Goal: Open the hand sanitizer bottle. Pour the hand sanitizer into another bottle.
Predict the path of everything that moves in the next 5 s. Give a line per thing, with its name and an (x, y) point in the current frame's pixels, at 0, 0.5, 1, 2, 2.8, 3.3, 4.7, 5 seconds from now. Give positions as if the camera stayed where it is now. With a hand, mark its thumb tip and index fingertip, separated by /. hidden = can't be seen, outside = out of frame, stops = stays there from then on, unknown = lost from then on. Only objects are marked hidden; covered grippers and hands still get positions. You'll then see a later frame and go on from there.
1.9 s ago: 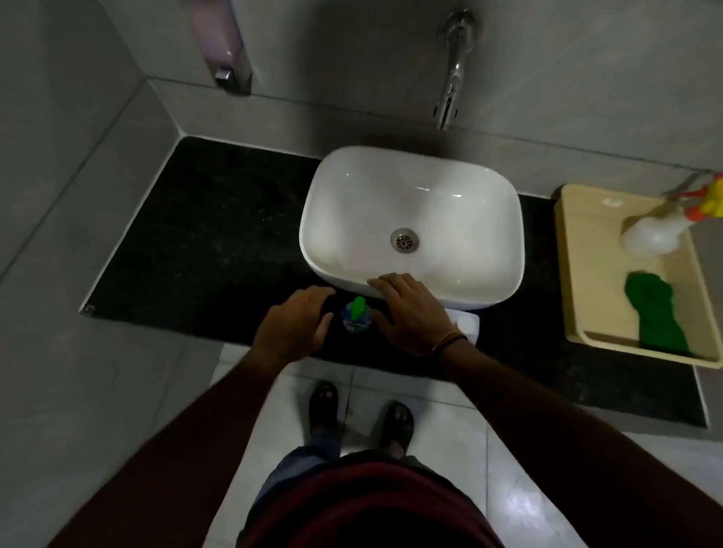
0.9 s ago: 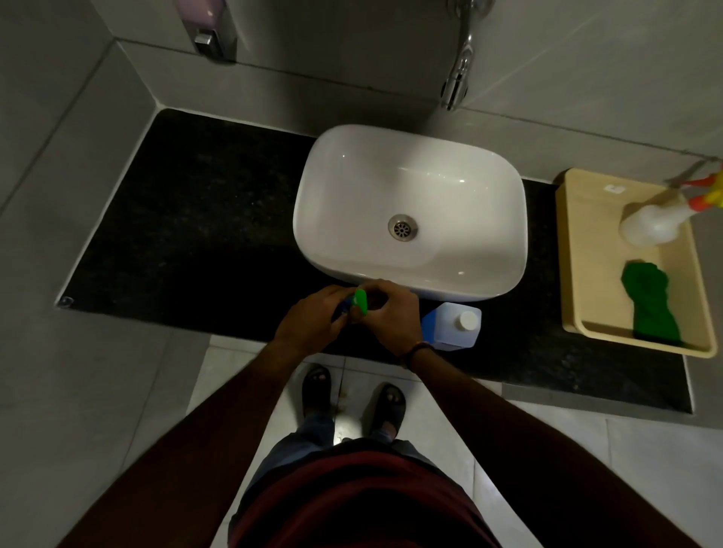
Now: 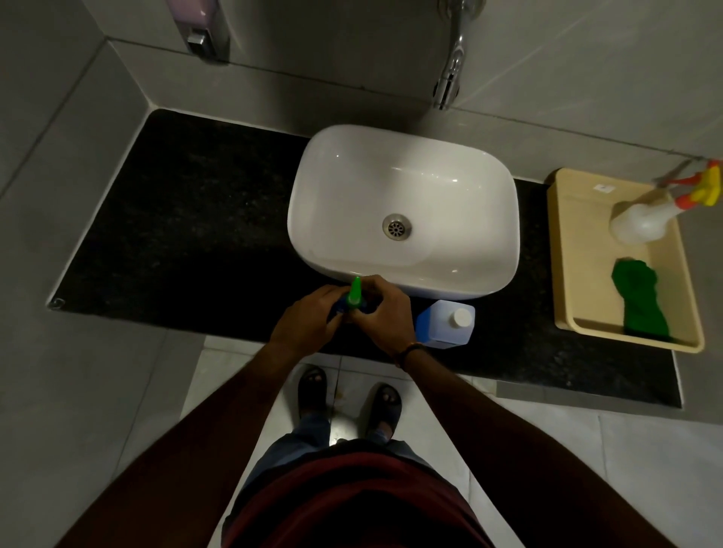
green pump top with tube: (355, 294) (351, 296) (357, 297) (379, 307) (378, 311) stops
square translucent refill bottle: (446, 324) (446, 324) (446, 324) (446, 324) (446, 324) (446, 324) (467, 328) (467, 328)
left hand: (348, 315)/(351, 289) (351, 311)/(351, 288) (350, 313)/(352, 287) (349, 315)/(349, 287) (329, 323)/(322, 290) (362, 376)/(363, 364) (472, 331)/(475, 312) (475, 331)/(476, 305)
right hand: (346, 310)/(355, 287) (345, 308)/(357, 290) (345, 309)/(357, 287) (371, 317)/(380, 316) (370, 320)/(379, 312) (431, 384)/(441, 369) (442, 342)/(456, 305) (443, 342)/(458, 305)

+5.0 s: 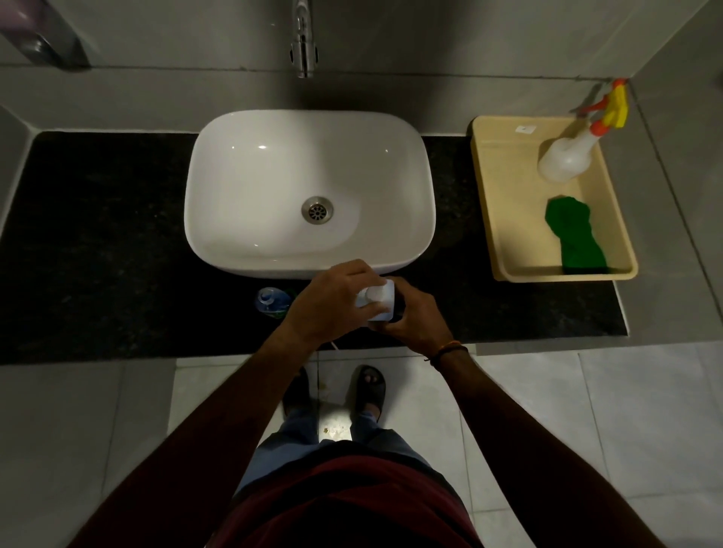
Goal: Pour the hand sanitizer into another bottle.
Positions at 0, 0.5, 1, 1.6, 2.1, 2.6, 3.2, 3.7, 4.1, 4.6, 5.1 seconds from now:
small clear bottle of blue sanitizer: (272, 302) (272, 302) (272, 302) (272, 302) (272, 302) (272, 302) (272, 302) (270, 308) (248, 282) (267, 191) (271, 192)
square translucent refill bottle: (381, 303) (381, 304) (383, 301) (384, 303) (374, 303) (373, 302) (372, 302) (372, 302) (373, 287) (354, 173) (343, 168)
small white screw cap: (374, 294) hidden hidden hidden hidden hidden (334, 314) stops
left hand: (385, 304)/(384, 278) (372, 306)/(396, 290) (394, 322)/(400, 280) (380, 288)/(364, 273) (332, 317)/(335, 315) (336, 318)/(335, 312) (272, 337)/(251, 318) (281, 325)/(271, 301) (262, 297)/(246, 263) (281, 205)/(258, 161) (284, 206)/(258, 160)
right hand: (367, 321)/(379, 279) (367, 321)/(378, 281) (367, 319)/(380, 280) (364, 322)/(376, 282) (365, 322)/(377, 283) (365, 322)/(377, 283) (367, 325)/(379, 287) (365, 323)/(381, 286) (362, 306)/(385, 265) (341, 216)/(364, 136) (337, 210)/(352, 129)

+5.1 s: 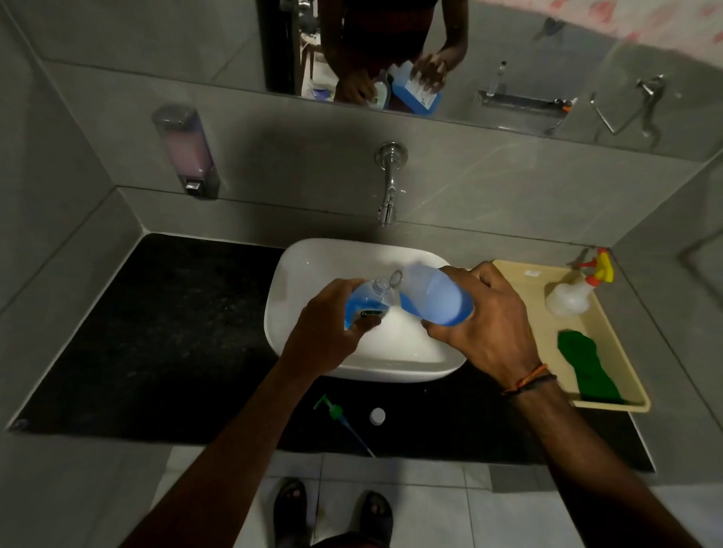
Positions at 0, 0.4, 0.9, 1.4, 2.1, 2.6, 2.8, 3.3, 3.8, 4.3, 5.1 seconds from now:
right hand: (427, 323)/(441, 271) (432, 318)/(443, 261) (433, 317)/(441, 262) (442, 320)/(444, 265) stops

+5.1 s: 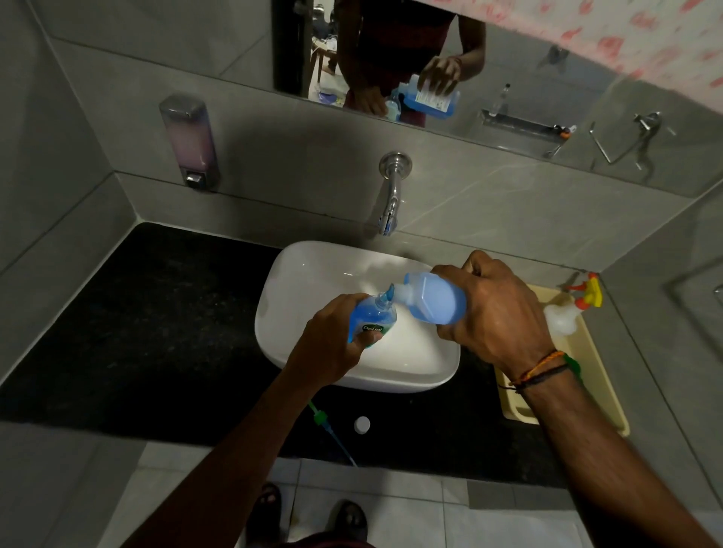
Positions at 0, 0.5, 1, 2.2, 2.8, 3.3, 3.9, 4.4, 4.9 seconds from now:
small clear bottle of blue sanitizer: (372, 320) (373, 318) (375, 317) (372, 315) (372, 312) (373, 311) (353, 324) (275, 396) (271, 407)
square translucent refill bottle: (433, 298) (433, 297) (433, 296) (431, 294) (430, 291) (430, 290) (432, 329) (431, 408) (430, 419)
left hand: (379, 327)/(366, 294) (379, 325)/(366, 292) (381, 324)/(367, 290) (380, 324)/(367, 291) (378, 321)/(367, 289) (380, 322)/(368, 290) (362, 340)/(350, 306) (279, 418)/(280, 385) (274, 429)/(273, 397)
right hand: (439, 332)/(434, 274) (440, 332)/(435, 271) (440, 329)/(436, 272) (439, 328)/(433, 270) (438, 325)/(432, 268) (435, 323)/(433, 266) (421, 351)/(437, 304) (427, 434)/(436, 388) (429, 447)/(437, 405)

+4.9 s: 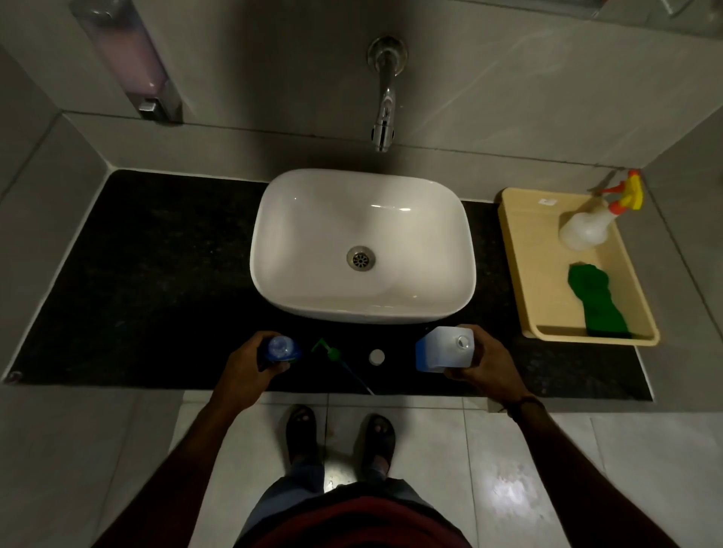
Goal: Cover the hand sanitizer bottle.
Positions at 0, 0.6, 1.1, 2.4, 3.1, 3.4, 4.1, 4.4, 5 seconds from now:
green pump top with tube: (333, 354) (333, 354) (333, 354) (298, 292) (270, 339) (273, 346) (275, 341) (280, 342) (279, 345)
right hand: (445, 375)/(453, 334) (443, 373)/(452, 331) (438, 419)/(458, 393) (291, 304)/(300, 285) (275, 350)/(272, 334) (274, 355)/(272, 334) stops

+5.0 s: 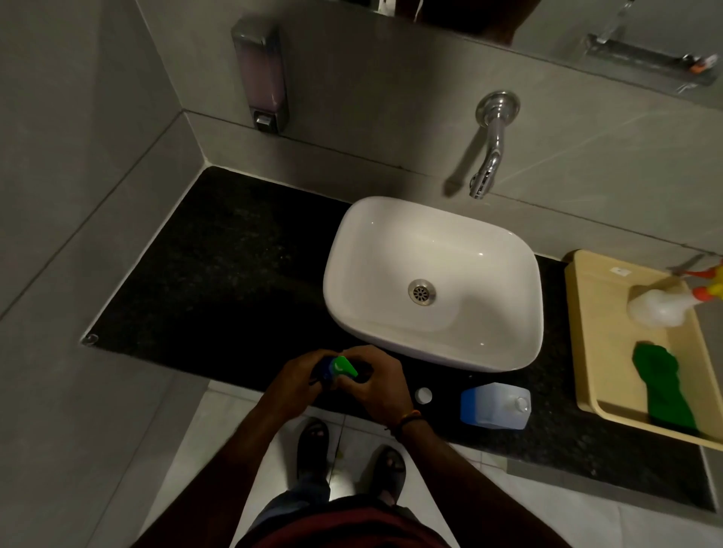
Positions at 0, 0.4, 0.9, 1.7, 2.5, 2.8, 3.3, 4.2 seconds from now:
right hand: (336, 377)/(342, 356) (333, 375)/(344, 356) (335, 376)/(337, 352) (329, 361)/(332, 332) (336, 365)/(340, 349) (333, 359)/(334, 354) (341, 383)/(335, 350) (333, 386)/(339, 345)

